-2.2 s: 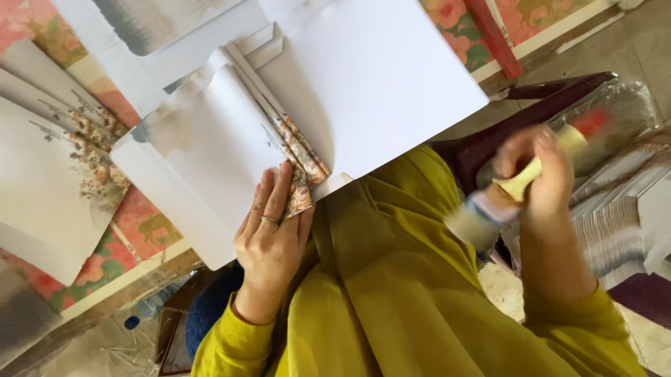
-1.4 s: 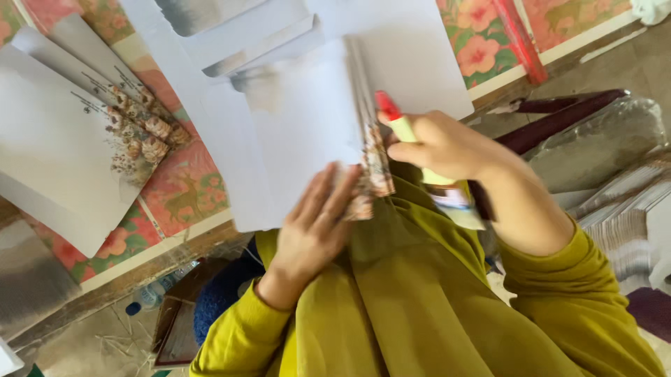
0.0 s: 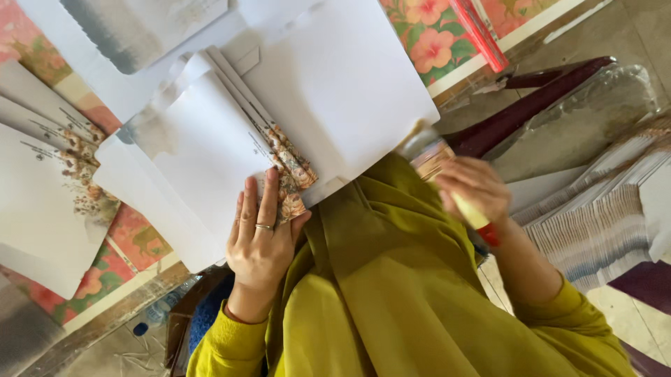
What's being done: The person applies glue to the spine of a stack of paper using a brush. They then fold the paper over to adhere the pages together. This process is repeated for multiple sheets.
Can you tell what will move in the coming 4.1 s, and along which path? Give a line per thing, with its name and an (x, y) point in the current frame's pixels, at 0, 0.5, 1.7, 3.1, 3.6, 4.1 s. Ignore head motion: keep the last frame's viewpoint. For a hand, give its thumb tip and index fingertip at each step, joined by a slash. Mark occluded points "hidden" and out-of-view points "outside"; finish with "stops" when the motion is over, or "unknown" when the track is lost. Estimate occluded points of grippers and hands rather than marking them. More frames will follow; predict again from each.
yellow glue brush with red tip: (453, 186) (465, 173) (370, 101) (401, 210) (526, 184) (347, 136)
bunch of folded floral envelopes: (204, 157) (211, 165) (244, 161) (206, 163) (195, 163) (199, 170)
white envelope sheet with floral print: (341, 94) (357, 102) hidden hidden hidden hidden
white envelope sheet with floral print: hidden hidden (346, 85) (346, 85) (346, 85) (276, 125)
left hand: (313, 212)/(285, 199) (309, 210)/(296, 202) (306, 223)/(313, 222) (304, 207)/(291, 190) (284, 205)/(278, 212) (286, 217)/(287, 217)
right hand: (440, 194)/(440, 185) (445, 136)/(441, 152) (316, 84)/(307, 68) (403, 221)/(399, 216) (544, 163)/(517, 172) (329, 150)/(304, 106)

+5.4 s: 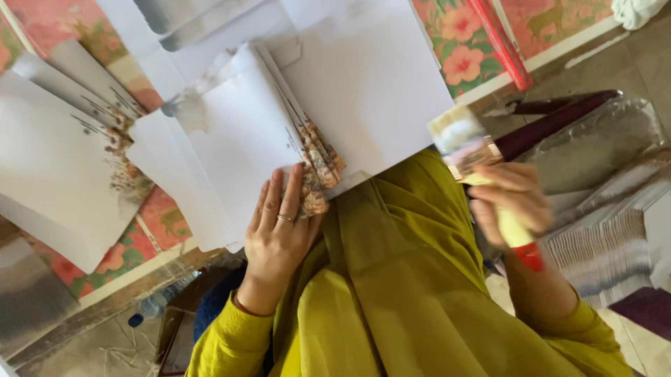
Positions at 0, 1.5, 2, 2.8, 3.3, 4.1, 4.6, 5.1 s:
yellow glue brush with red tip: (486, 188) (439, 202) (360, 164) (474, 154) (474, 188) (471, 197) (470, 186) (358, 160)
bunch of folded floral envelopes: (236, 147) (239, 154) (219, 163) (277, 155) (233, 146) (230, 148) (243, 154) (170, 136)
white envelope sheet with floral print: hidden (376, 101) (307, 132) hidden hidden hidden hidden hidden
white envelope sheet with floral print: hidden hidden (377, 86) (377, 86) (377, 86) (377, 86) (407, 100) (287, 137)
left hand: (328, 205)/(309, 187) (321, 211)/(312, 202) (282, 210)/(283, 205) (318, 235)/(324, 212) (324, 205)/(310, 186) (319, 202)/(307, 191) (330, 211)/(319, 200) (322, 237)/(303, 241)
right hand: (479, 205)/(480, 200) (394, 143)/(386, 134) (353, 171)/(344, 134) (444, 133)/(418, 115) (471, 202)/(472, 192) (457, 205)/(460, 193) (458, 139)/(446, 122) (356, 169)/(346, 129)

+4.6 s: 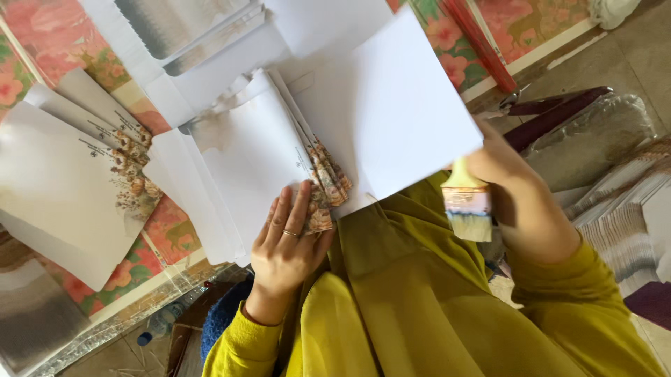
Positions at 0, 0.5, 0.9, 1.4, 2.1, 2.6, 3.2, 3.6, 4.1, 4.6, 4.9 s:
yellow glue brush with red tip: (464, 188) (353, 169) (420, 189) (431, 110) (480, 66) outside (603, 116) (437, 230) (439, 225) (528, 186) (460, 193)
bunch of folded floral envelopes: (243, 168) (173, 154) (292, 170) (277, 187) (56, 170) stops
bunch of folded floral envelopes: hidden hidden hidden hidden hidden hidden (329, 107) (328, 127) (331, 121) (334, 123) (330, 129)
white envelope sheet with floral print: (393, 110) (282, 150) hidden hidden hidden hidden hidden hidden hidden hidden hidden
left hand: (328, 219)/(318, 209) (320, 244)/(303, 249) (334, 231)/(344, 216) (308, 262)/(292, 236) (245, 118)/(216, 65) (288, 89)/(262, 40) (365, 187)/(345, 127) (360, 194)/(366, 157) (364, 194)/(369, 158) (362, 195)/(358, 155) (370, 205)/(366, 160)
right hand: (449, 143)/(438, 128) (352, 177)/(340, 139) (378, 159)/(347, 156) (380, 78)/(361, 75) outside outside (631, 115)/(586, 91) (433, 237)/(428, 231) (432, 230)/(428, 223) (518, 166)/(500, 170) (425, 129)/(420, 130)

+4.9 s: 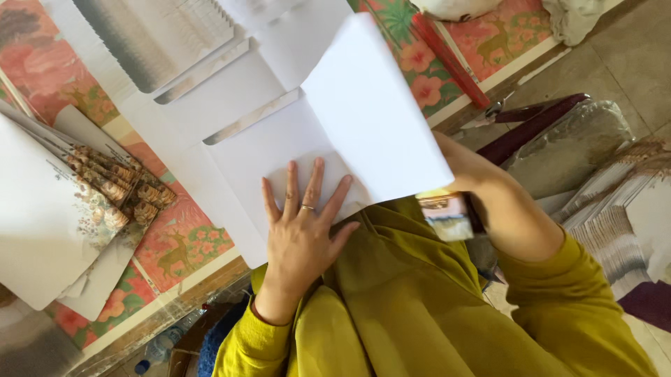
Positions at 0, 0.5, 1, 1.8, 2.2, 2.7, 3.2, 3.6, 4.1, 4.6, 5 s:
yellow glue brush with red tip: (442, 207) (342, 185) (348, 180) (443, 52) (494, 191) (460, 208) (473, 206) (460, 185) (338, 181) (509, 146) (530, 159)
bunch of folded floral envelopes: (315, 152) (271, 169) (274, 171) (242, 166) (230, 173) (245, 189) (248, 189) (256, 184) (176, 172) (176, 144) (200, 145)
white envelope sheet with floral print: hidden hidden hidden (343, 117) (343, 117) (343, 117) (343, 117) (376, 132) (265, 172) hidden hidden
left hand: (358, 222)/(351, 180) (223, 211)/(221, 174) (283, 197)/(245, 162) (286, 229)/(298, 213) (321, 211)/(304, 201) (328, 221)/(316, 211) (327, 221)/(316, 212) (332, 227)/(319, 214) (232, 269)/(222, 238) (266, 192)/(247, 190) (309, 177)/(291, 169)
right hand: (404, 148)/(401, 149) (340, 185)/(332, 168) (346, 179)/(332, 163) (424, 7)/outside (498, 193)/(491, 182) (443, 220)/(443, 213) (467, 215)/(463, 202) (442, 156)/(440, 171) (340, 191)/(331, 141) (523, 108)/(490, 105) (561, 170)/(534, 151)

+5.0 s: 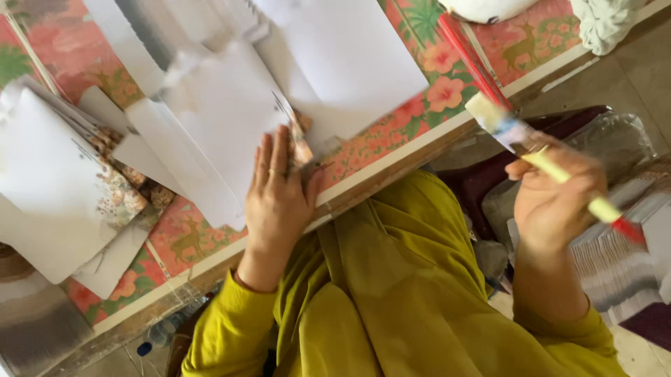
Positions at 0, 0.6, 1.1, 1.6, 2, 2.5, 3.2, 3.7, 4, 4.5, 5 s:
yellow glue brush with red tip: (547, 165) (479, 201) (487, 209) (431, 185) (354, 180) (356, 192) (399, 103) (459, 211) (465, 201) (480, 204) (459, 208)
bunch of folded floral envelopes: (215, 131) (254, 177) (255, 180) (264, 177) (206, 184) (242, 162) (303, 191) (263, 168) (265, 171) (268, 168) (283, 170)
white envelope sheet with floral print: (341, 63) (341, 63) (341, 63) (373, 119) (294, 159) (320, 149) hidden hidden hidden hidden hidden
white envelope sheet with floral print: hidden hidden hidden hidden (371, 105) (371, 105) (371, 105) (371, 105) (371, 105) (371, 105) (416, 116)
left hand: (322, 170)/(303, 160) (342, 210)/(324, 195) (342, 212)/(326, 202) (348, 224)/(332, 203) (210, 266)/(222, 242) (283, 225)/(276, 230) (337, 246)/(352, 234) (334, 221)/(325, 210) (336, 219)/(326, 210) (342, 217)/(330, 204) (346, 216)/(341, 200)
right hand: (579, 179)/(552, 157) (463, 215)/(458, 208) (475, 214)/(471, 202) (402, 170)/(386, 153) (354, 189)/(349, 140) (371, 198)/(348, 151) (352, 76)/(344, 80) (451, 230)/(451, 226) (456, 209)/(451, 208) (466, 211)/(462, 210) (443, 135)/(435, 126)

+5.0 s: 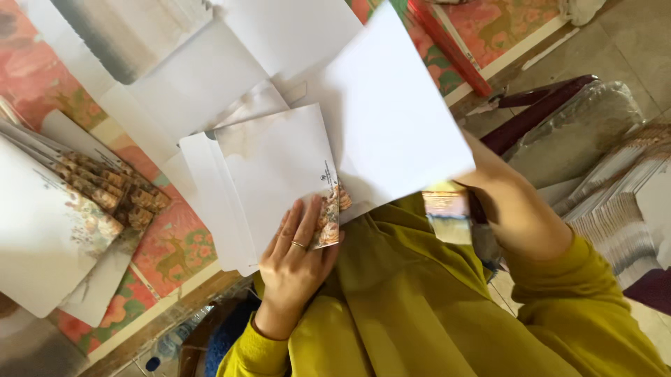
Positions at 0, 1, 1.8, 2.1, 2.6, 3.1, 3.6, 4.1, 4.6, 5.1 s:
yellow glue brush with red tip: (446, 204) (555, 117) (466, 205) (447, 202) (464, 178) (338, 173) (550, 144) (441, 198) (466, 192) (450, 218)
bunch of folded floral envelopes: (262, 183) (153, 122) (235, 190) (232, 187) (236, 190) (132, 173) (190, 178) (231, 187) (234, 181) (257, 185)
white envelope sheet with floral print: hidden (352, 113) (352, 113) (352, 113) (374, 123) (276, 171) hidden hidden hidden hidden
white envelope sheet with floral print: hidden hidden hidden hidden hidden (355, 107) (355, 107) (355, 107) (355, 107) (393, 124)
left hand: (332, 224)/(325, 208) (247, 158)/(248, 155) (323, 222)/(306, 204) (323, 221)/(307, 210) (316, 236)/(301, 210) (247, 285)/(230, 262) (292, 243)/(274, 219) (317, 224)/(301, 212) (320, 221)/(304, 210) (338, 234)/(321, 207)
right hand: (422, 132)/(414, 122) (641, 128)/(573, 95) (450, 207)/(448, 200) (439, 205)/(436, 200) (442, 148)/(436, 157) (334, 182)/(323, 143) (614, 155)/(568, 120) (432, 211)/(429, 205) (451, 201)/(446, 195) (417, 142)/(417, 142)

